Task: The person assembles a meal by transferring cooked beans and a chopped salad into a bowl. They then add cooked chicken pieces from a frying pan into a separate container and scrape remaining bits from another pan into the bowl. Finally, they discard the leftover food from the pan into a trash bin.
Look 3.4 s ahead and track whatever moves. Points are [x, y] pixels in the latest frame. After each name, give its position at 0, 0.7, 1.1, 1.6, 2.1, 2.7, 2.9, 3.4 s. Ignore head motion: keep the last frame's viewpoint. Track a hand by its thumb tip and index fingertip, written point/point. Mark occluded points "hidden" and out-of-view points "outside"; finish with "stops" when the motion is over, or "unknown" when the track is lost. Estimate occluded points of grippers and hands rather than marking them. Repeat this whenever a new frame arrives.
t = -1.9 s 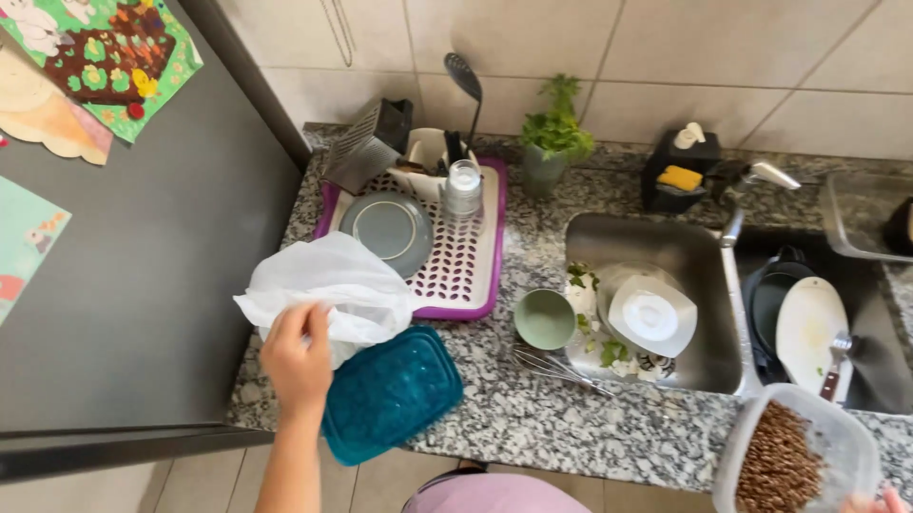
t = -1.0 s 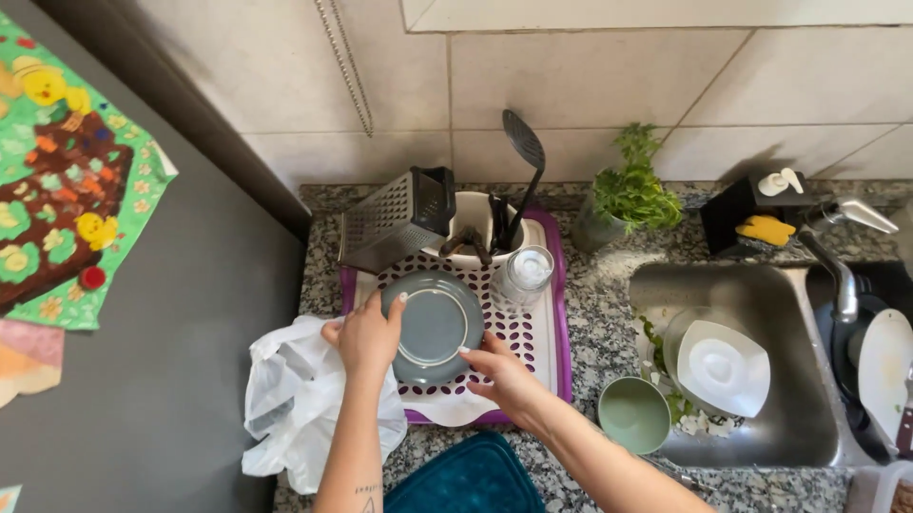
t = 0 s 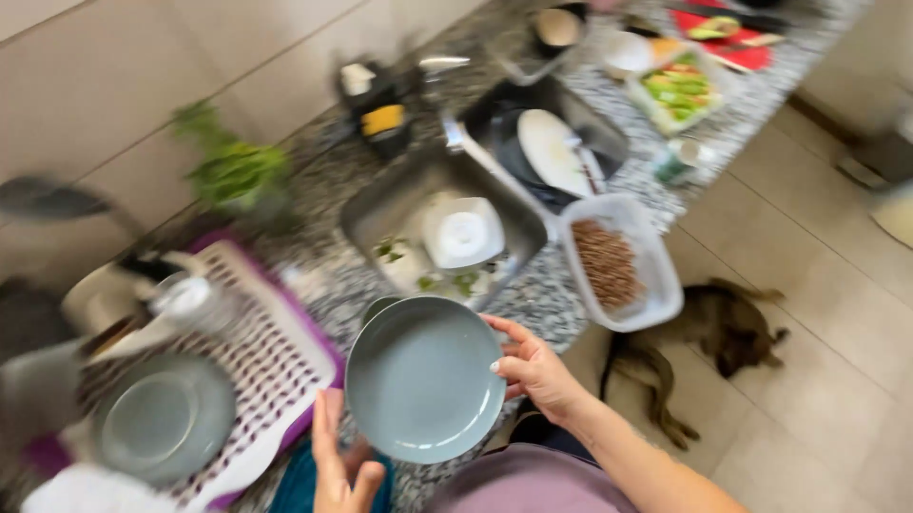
clear plastic container of beans: [619, 262] [626, 258] [697, 196] [653, 217] [639, 228] [641, 223] stops
blue-gray bowl: [425, 379] [562, 332] [634, 255] [620, 255] [616, 258] [608, 258] stops
left hand: [388, 465]/[322, 398] [528, 375]/[482, 334] [610, 299]/[560, 266] [588, 267]/[558, 249] [584, 268]/[557, 251] [578, 286]/[558, 264] [573, 287]/[557, 268] [572, 286]/[555, 272]
right hand: [493, 370]/[479, 321] [685, 295]/[690, 278] [802, 181]/[794, 139] [746, 193]/[727, 146] [720, 210]/[702, 163] [727, 205]/[710, 158] [732, 205]/[715, 157] [735, 206]/[725, 157]

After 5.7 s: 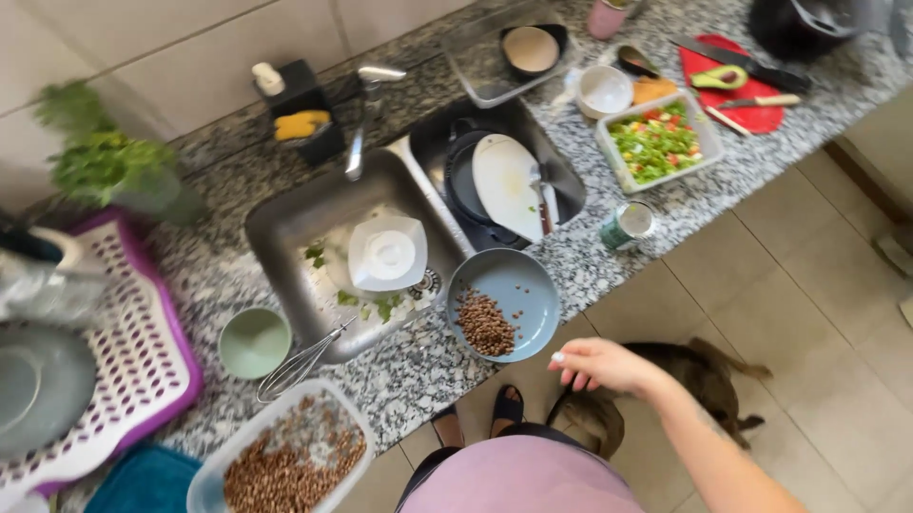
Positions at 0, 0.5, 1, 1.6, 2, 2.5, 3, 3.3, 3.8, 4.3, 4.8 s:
rectangular container of chopped salad: [659, 141] [659, 141] [670, 137] [551, 178] [428, 327] [433, 319] [470, 312] [458, 302] [475, 301] [472, 302] [461, 302]
metal spoon with cream handle: [718, 115] [718, 115] [718, 115] [718, 115] [699, 115] [671, 167] [494, 262] [510, 290] [501, 271] [504, 306] [523, 260]
right hand: [558, 356]/[555, 368] [725, 205]/[732, 204] [720, 151]/[710, 152] [697, 124]/[684, 119] [716, 127]/[720, 125] [699, 173]/[686, 166] [529, 256]/[503, 255] [558, 292]/[531, 292] [537, 267]/[511, 271] [528, 288]/[525, 299] [554, 259]/[554, 270]

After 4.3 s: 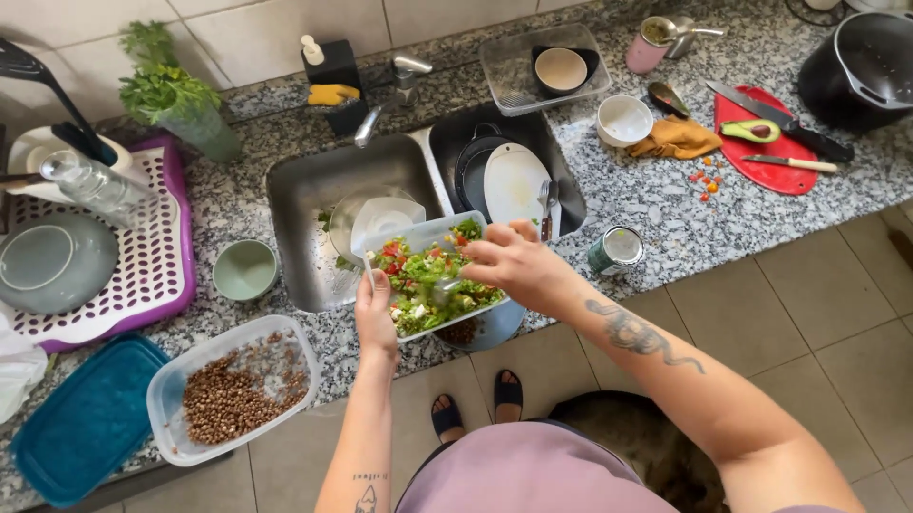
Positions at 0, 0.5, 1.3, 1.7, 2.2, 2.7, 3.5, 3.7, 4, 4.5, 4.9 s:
rectangular container of chopped salad: [435, 276] [427, 275] [432, 270] [429, 265] [423, 266] [411, 271] [416, 272] [417, 269] [413, 270] [414, 268] [386, 270]
metal spoon with cream handle: [454, 279] [490, 247] [476, 259] [484, 254] [464, 261] [479, 243] [463, 250] [469, 247] [484, 244] [481, 243] [514, 274]
left hand: [377, 267]/[373, 266] [364, 271]/[363, 270] [380, 261]/[367, 258] [388, 251]/[366, 243] [378, 256]/[365, 251] [363, 260]/[350, 255] [370, 262]/[354, 252] [375, 258]/[354, 249] [372, 259]/[352, 251] [368, 258]/[349, 253] [331, 278]/[321, 272]
right hand: [480, 268]/[472, 275] [519, 252]/[515, 262] [498, 251]/[481, 261] [510, 248]/[500, 261] [480, 265]/[477, 278] [507, 248]/[507, 261] [495, 257]/[489, 269] [504, 253]/[495, 263] [519, 251]/[514, 263] [513, 259]/[507, 270] [551, 281]/[532, 281]

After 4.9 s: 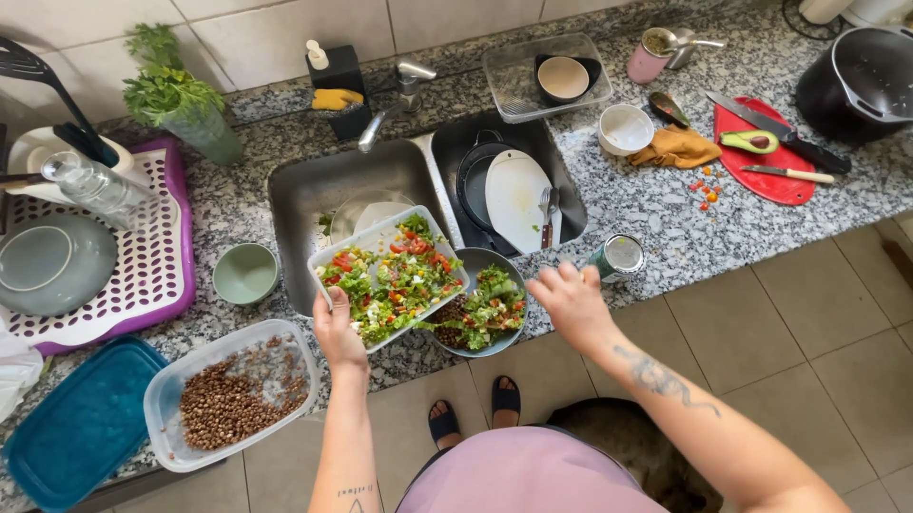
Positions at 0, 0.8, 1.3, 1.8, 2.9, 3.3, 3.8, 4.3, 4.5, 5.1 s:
rectangular container of chopped salad: [388, 278] [415, 269] [389, 264] [388, 275] [388, 284] [382, 285] [372, 287] stops
metal spoon with cream handle: [516, 284] [494, 298] [513, 304] [526, 299] [524, 288] [500, 263] [511, 288] [499, 297] [505, 298] [521, 304]
left hand: [334, 286]/[323, 280] [347, 281]/[351, 277] [335, 274]/[330, 272] [325, 294]/[325, 295] [321, 303]/[325, 305] [308, 309]/[315, 309] [300, 325]/[313, 315] [299, 328]/[314, 314] [299, 332]/[315, 319] [297, 314]/[312, 309]
right hand: [554, 292]/[535, 291] [520, 302]/[509, 303] [538, 307]/[526, 299] [560, 302]/[543, 310] [548, 285]/[542, 285] [535, 271]/[514, 267] [555, 306]/[525, 294] [536, 311]/[511, 301] [544, 310]/[521, 306] [547, 315]/[529, 310]

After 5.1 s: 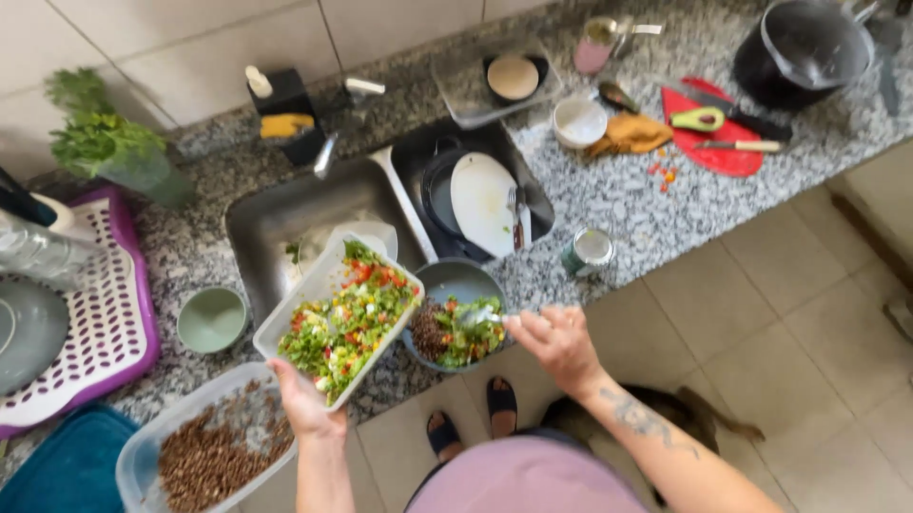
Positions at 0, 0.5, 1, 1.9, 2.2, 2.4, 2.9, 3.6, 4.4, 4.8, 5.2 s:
rectangular container of chopped salad: [340, 318] [346, 312] [420, 276] [666, 209] [658, 201] stops
metal spoon with cream handle: [498, 316] [516, 303] [581, 263] [715, 172] [711, 164] [701, 178] [570, 245] [486, 297] [616, 197] [713, 182] [676, 191]
left hand: [266, 361]/[284, 351] [268, 340]/[280, 347] [353, 298]/[372, 267] [660, 187]/[618, 205] [696, 225]/[658, 218] [678, 270]/[677, 264] [492, 387]/[501, 400] [467, 393]/[473, 395] [515, 365]/[523, 385] [662, 279]/[668, 286] [656, 274]/[664, 275]
right hand: [525, 324]/[507, 321] [549, 321]/[533, 304] [606, 296]/[597, 279] [730, 191]/[721, 196] [747, 184]/[736, 172] [728, 193]/[710, 180] [613, 251]/[592, 245] [538, 296]/[503, 294] [661, 210]/[652, 198] [729, 197]/[727, 188] [690, 215]/[688, 197]

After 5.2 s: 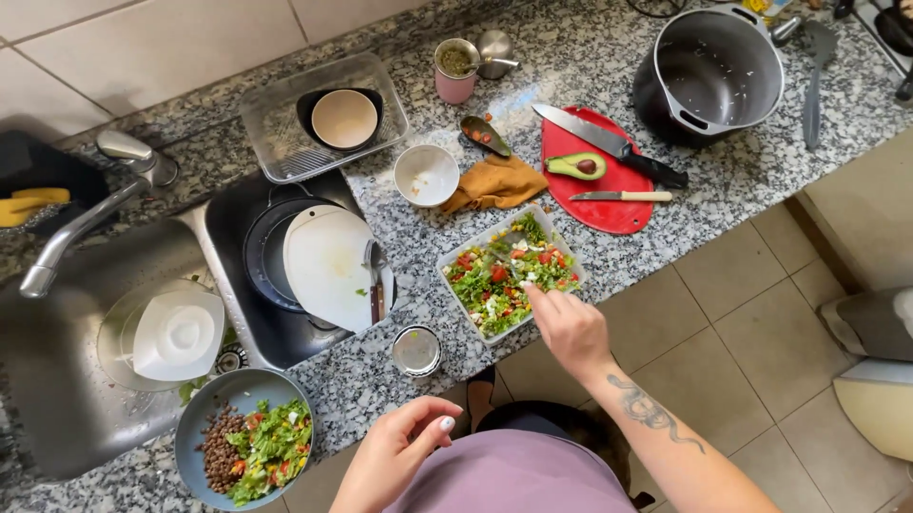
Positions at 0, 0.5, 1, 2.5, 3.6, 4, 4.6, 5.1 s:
rectangular container of chopped salad: [511, 272] [511, 272] [511, 272] [511, 272] [556, 256] [725, 265] outside [870, 69]
metal spoon with cream handle: [516, 274] [560, 239] [529, 253] [302, 422] [584, 230] [788, 255] outside outside
left hand: [442, 423]/[460, 416] [437, 424]/[451, 412] [424, 433]/[440, 423] outside unknown
right hand: [532, 303]/[527, 284] [592, 253]/[574, 236] [559, 252]/[544, 252] [343, 425]/[335, 415] [611, 260]/[608, 269] [807, 288]/[785, 294] outside outside

